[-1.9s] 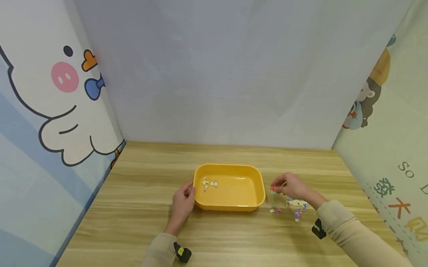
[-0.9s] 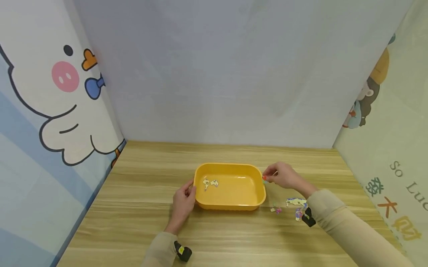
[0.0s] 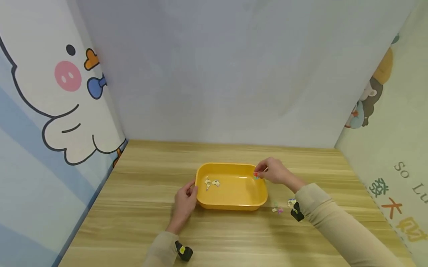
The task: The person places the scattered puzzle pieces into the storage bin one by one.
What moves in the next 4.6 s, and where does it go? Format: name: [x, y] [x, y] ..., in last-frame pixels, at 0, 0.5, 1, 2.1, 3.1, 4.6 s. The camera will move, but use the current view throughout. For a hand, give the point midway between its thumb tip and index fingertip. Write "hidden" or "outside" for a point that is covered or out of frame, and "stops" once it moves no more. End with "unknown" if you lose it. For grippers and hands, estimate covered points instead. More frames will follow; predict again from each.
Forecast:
red and blue puzzle piece: [256, 175] [249, 176] [241, 178] [231, 178] [224, 180] [223, 182]
right hand: [252, 172] [244, 172] [237, 174] [227, 174] [221, 176] [220, 179]

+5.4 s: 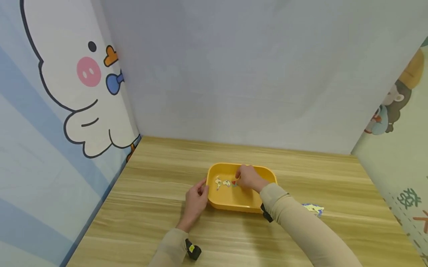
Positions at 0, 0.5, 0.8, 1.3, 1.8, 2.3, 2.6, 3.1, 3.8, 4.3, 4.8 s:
right hand: [233, 177] [235, 177] [237, 177] [247, 171] [263, 168] [276, 176] [280, 183] [283, 197] [282, 203] stops

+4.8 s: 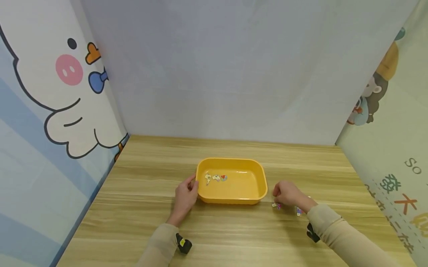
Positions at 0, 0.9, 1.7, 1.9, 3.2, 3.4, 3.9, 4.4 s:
small green puzzle piece: [276, 201] [275, 198] [278, 189] [277, 185] [261, 171] [256, 170] [248, 169] [242, 171]
right hand: [269, 195] [268, 195] [270, 184] [271, 181] [255, 168] [252, 167] [245, 167] [239, 168]

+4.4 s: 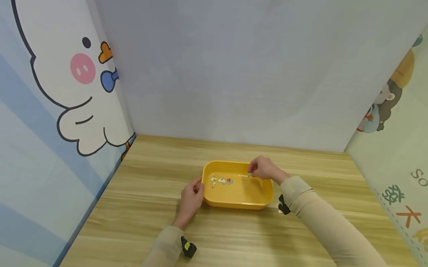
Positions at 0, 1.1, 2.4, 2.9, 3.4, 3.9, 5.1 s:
small green puzzle piece: [249, 174] [239, 179] stops
right hand: [246, 172] [237, 175] [233, 176] [231, 176] [232, 176] [233, 175] [258, 168]

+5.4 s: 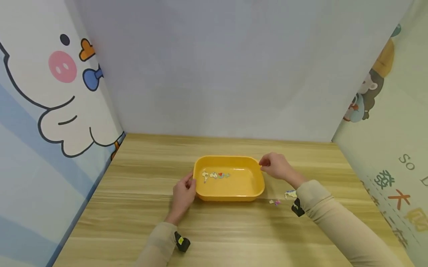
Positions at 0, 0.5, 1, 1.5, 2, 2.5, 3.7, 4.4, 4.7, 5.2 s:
small pink and purple puzzle piece: [278, 202] [278, 202] [278, 202] [278, 202] [276, 202] [278, 201] [279, 191] [276, 180] [271, 174] [260, 168]
right hand: [255, 165] [265, 174] [271, 190] [270, 197] [270, 199] [272, 198] [274, 186] [271, 177] [266, 171] [255, 167]

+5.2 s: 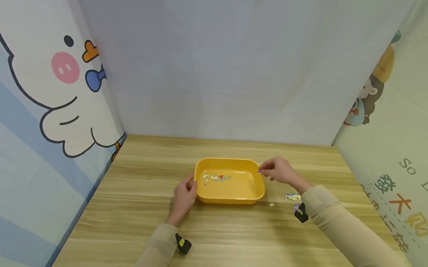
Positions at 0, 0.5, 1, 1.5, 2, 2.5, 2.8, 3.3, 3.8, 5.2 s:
small pink and purple puzzle piece: [260, 171] [252, 171] [249, 171] [243, 171] [240, 173] [237, 175] [236, 177] stops
right hand: [255, 169] [247, 169] [244, 168] [239, 169] [236, 170] [234, 172] [232, 174] [232, 175] [231, 176] [238, 171]

